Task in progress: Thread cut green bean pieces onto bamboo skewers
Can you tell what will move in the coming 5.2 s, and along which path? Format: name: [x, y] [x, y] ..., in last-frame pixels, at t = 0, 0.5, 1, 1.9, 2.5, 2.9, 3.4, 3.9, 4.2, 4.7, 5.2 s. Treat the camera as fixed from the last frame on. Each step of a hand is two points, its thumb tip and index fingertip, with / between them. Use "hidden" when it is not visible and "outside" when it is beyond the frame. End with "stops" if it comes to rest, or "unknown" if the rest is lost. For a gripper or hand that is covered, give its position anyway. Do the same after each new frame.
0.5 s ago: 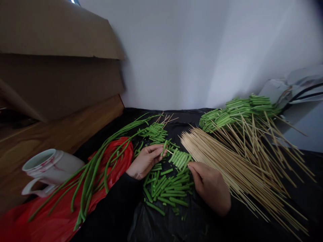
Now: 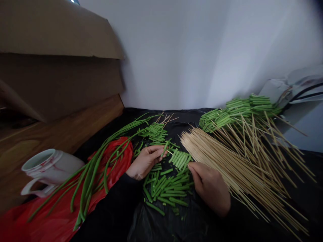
cut green bean piece: [165, 148] [166, 149] [167, 149] [174, 150] [173, 151] [172, 153] stops
cut green bean piece: hidden hidden hidden hidden [159, 148] [163, 149] [164, 148] [165, 148] [165, 148] [167, 149] [168, 151]
left hand: [166, 151]/[167, 148] [166, 149]/[167, 149] [169, 153]/[169, 153] [161, 149]/[160, 147] [162, 150]/[161, 149] [164, 148]/[164, 146] [164, 149]/[165, 147] [165, 150]/[166, 147] [165, 150]/[166, 148] [166, 150]/[167, 147] [169, 154]/[167, 153]

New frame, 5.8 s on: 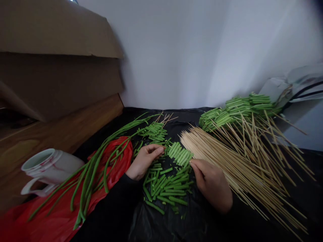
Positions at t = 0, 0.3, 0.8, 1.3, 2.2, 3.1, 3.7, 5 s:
cut green bean piece: [173, 149] [173, 149] [173, 149] [173, 148] [171, 150] [170, 153] [169, 154] hidden
cut green bean piece: hidden hidden hidden hidden [161, 147] [164, 148] [166, 151] [168, 152]
left hand: [165, 149]/[166, 149] [169, 158]/[167, 158] [172, 169]/[169, 169] [159, 158]/[158, 159] [162, 147]/[159, 147] [164, 150]/[164, 148] [167, 153]/[166, 152] [169, 156]/[166, 152]

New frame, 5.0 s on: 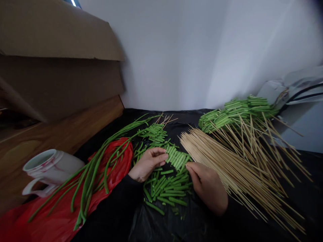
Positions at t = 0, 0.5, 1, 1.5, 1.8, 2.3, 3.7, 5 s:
bamboo skewer full of green bean pieces: [178, 159] [172, 154] [154, 134] [154, 126] [156, 129] stops
bamboo skewer: hidden hidden hidden hidden hidden hidden [201, 156] [186, 152]
cut green bean piece: [168, 153] [161, 151] hidden hidden hidden hidden hidden hidden
left hand: [169, 156]/[166, 153] [164, 152]/[161, 152] [148, 139]/[145, 140] [151, 125]/[145, 126] [148, 128]/[143, 125] [165, 143]/[165, 144] [171, 150]/[172, 151] [181, 163]/[178, 162]
right hand: [190, 168]/[185, 170] [197, 162]/[193, 164] [199, 162]/[193, 153] [201, 163]/[192, 155] [208, 153]/[203, 152] [202, 162]/[204, 167] [206, 161]/[207, 165] [199, 160]/[196, 159]

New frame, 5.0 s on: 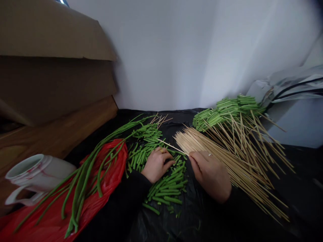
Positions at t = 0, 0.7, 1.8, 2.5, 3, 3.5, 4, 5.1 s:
cut green bean piece: hidden hidden [157, 140] [166, 146] [169, 149] stops
left hand: [175, 162]/[173, 162] [173, 162]/[176, 161] [157, 142]/[159, 137] [165, 149]/[167, 145] [168, 151]/[172, 149] [166, 151]/[168, 148] stops
right hand: [193, 158]/[190, 158] [192, 159]/[189, 159] [195, 158]/[191, 157] [191, 161]/[186, 157] [189, 164]/[184, 159] stops

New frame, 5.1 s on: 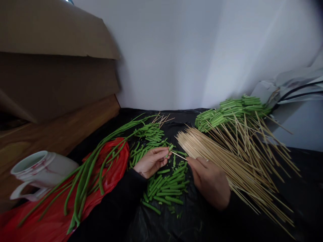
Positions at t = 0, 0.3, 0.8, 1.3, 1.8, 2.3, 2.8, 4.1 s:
cut green bean piece: [170, 149] [171, 149] [172, 150] [172, 151] [172, 151] [171, 149] [183, 158] [184, 159]
left hand: [170, 152]/[170, 150] [171, 152]/[171, 151] [172, 154]/[171, 152] [173, 155]/[172, 154] [173, 154]/[172, 154] [172, 153]/[171, 153] [182, 161]/[179, 160] [159, 153]/[159, 155]
right hand: [192, 165]/[186, 160] [193, 166]/[186, 164] [192, 168]/[185, 170] [192, 168]/[185, 169] [190, 167]/[184, 170] [192, 167]/[186, 169] [187, 164]/[184, 170] [192, 166]/[185, 164]

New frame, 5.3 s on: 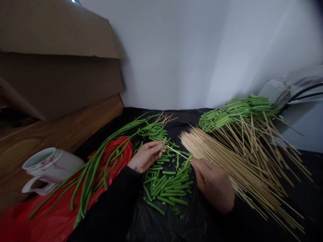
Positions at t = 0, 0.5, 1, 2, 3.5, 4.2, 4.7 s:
cut green bean piece: [164, 145] [166, 144] [167, 146] [168, 147] [187, 158] stops
left hand: [165, 145]/[166, 143] [166, 146]/[167, 144] [167, 148]/[167, 147] [169, 149]/[168, 151] [162, 151]/[161, 151] [162, 157]/[162, 158] [162, 154]/[163, 154]

